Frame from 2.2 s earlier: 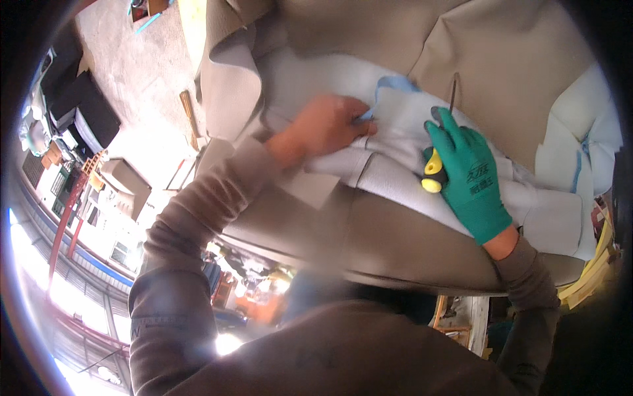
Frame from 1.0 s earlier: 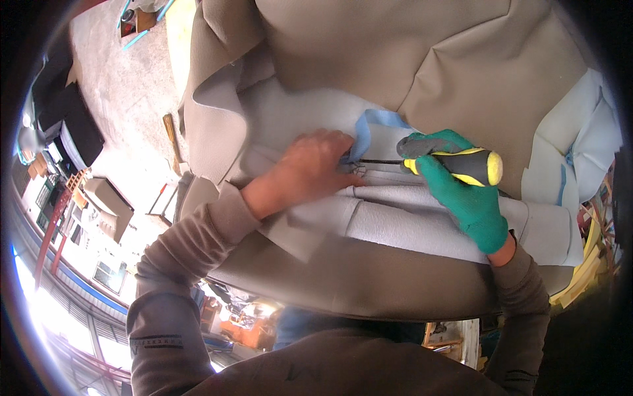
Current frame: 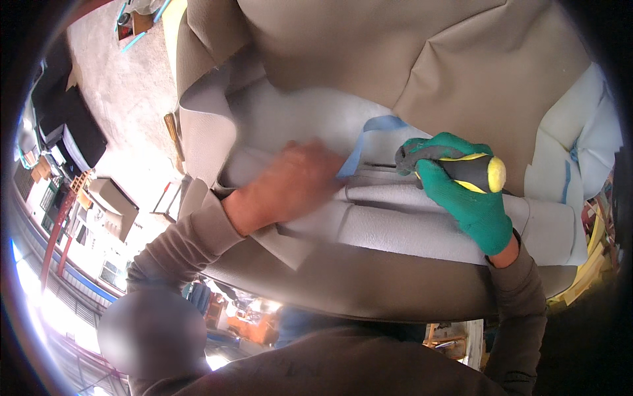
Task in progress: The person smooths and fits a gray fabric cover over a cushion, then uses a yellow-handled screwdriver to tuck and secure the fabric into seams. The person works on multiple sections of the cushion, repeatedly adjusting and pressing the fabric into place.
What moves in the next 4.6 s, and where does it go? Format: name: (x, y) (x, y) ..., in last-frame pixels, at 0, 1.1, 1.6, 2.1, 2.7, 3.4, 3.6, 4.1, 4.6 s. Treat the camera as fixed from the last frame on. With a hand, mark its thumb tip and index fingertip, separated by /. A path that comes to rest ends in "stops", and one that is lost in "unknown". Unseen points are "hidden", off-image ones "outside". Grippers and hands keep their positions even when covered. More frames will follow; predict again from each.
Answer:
yellow and black screwdriver: (447, 170) (459, 200) (423, 259) (452, 152) (438, 157) (455, 171) (456, 170) (447, 151) (432, 130)
blue fabric strap: (366, 130) (363, 115) (347, 93) (339, 97) (340, 98) (340, 93) (350, 93) stops
left hand: (336, 186)/(336, 171) (340, 159)/(335, 141) (349, 169)/(350, 153) (340, 179)/(344, 165) (339, 170)/(332, 167) (344, 168)/(337, 162) (344, 174)/(337, 169) (338, 176)/(328, 174) (340, 177)/(328, 179)
right hand: (422, 168)/(409, 163) (432, 202)/(416, 187) (408, 266)/(396, 249) (420, 155)/(406, 146) (407, 162)/(394, 150) (426, 166)/(414, 156) (427, 170)/(415, 159) (419, 148)/(408, 138) (402, 131)/(393, 126)

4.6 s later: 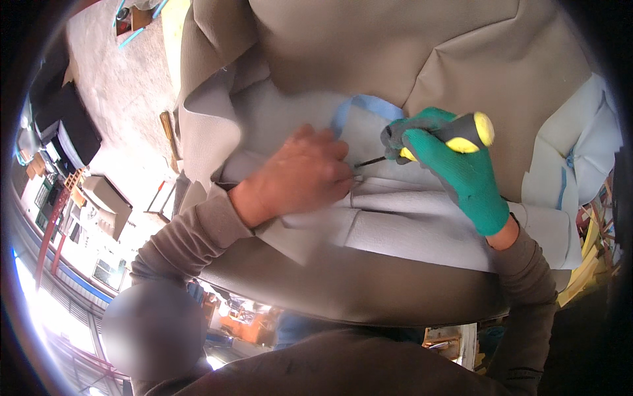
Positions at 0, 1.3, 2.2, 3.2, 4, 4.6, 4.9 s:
yellow and black screwdriver: (438, 140) (447, 154) (473, 148) (439, 164) (388, 139) (432, 127) (429, 133)
blue fabric strap: (354, 101) (359, 104) (366, 146) (367, 157) (344, 154) (348, 156) (349, 155)
left hand: (343, 182)/(331, 184) (346, 165)/(338, 150) (326, 194)/(309, 192) (331, 187)/(324, 183) (333, 190)/(341, 134) (336, 192)/(347, 140) (337, 191)/(351, 139)
right hand: (409, 140)/(399, 134) (453, 140)/(439, 126) (492, 142)/(471, 122) (423, 159)/(413, 139) (371, 148)/(373, 143) (422, 119)/(417, 115) (405, 133)/(402, 127)

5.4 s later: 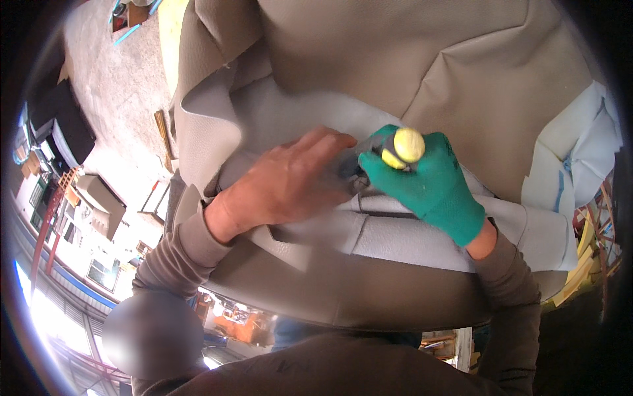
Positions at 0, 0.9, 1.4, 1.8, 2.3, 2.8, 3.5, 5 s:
yellow and black screwdriver: (396, 154) (405, 122) (389, 137) (378, 120) (589, 275) (545, 269) (557, 264) (547, 215)
gray-brown upholstery cover: (376, 216) (372, 207) (374, 209) (366, 173) (391, 110) (380, 101) (513, 184) (511, 211)
left hand: (334, 194)/(352, 141) (334, 190)/(349, 144) (338, 192)/(350, 152) (320, 170)/(329, 149) (389, 123)/(391, 110) (461, 154)/(441, 126) (544, 199)/(539, 172) (545, 208)/(534, 200)
right hand: (374, 165)/(375, 151) (393, 126)/(392, 128) (365, 142)/(368, 144) (364, 131)/(371, 133) (587, 280)/(601, 263) (549, 271)/(562, 262) (560, 260)/(570, 258) (544, 224)/(552, 212)

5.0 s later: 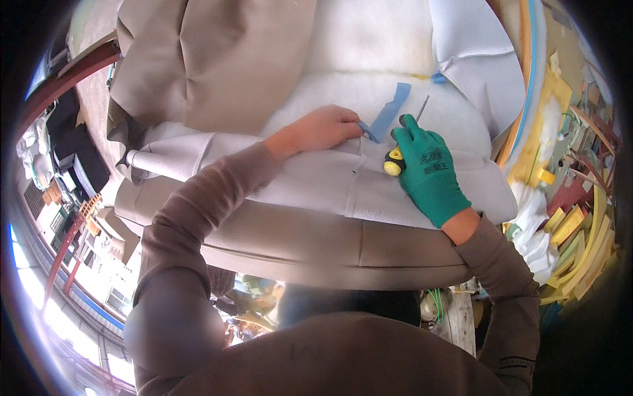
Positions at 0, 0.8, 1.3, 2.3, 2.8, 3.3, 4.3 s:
yellow and black screwdriver: (403, 146) (414, 100) (390, 51) stops
blue fabric strap: (386, 117) (388, 117) (388, 117) (371, 72) (373, 76) (360, 77) (361, 75)
gray-brown upholstery cover: (247, 144) (260, 144) (254, 139) (278, 146) (263, 138) (263, 144) (266, 145)
left hand: (362, 131)/(355, 133) (361, 126)/(358, 126) (358, 134)/(354, 135) (355, 27)/(353, 24) (369, 138)/(362, 136) (367, 141)/(355, 136) (360, 137)/(356, 127)
right hand: (403, 160)/(399, 136) (415, 110)/(403, 79) (369, 181)/(370, 163) (374, 186)/(366, 173) (374, 181)/(370, 169) (370, 181)/(368, 168) (391, 70)/(380, 58)

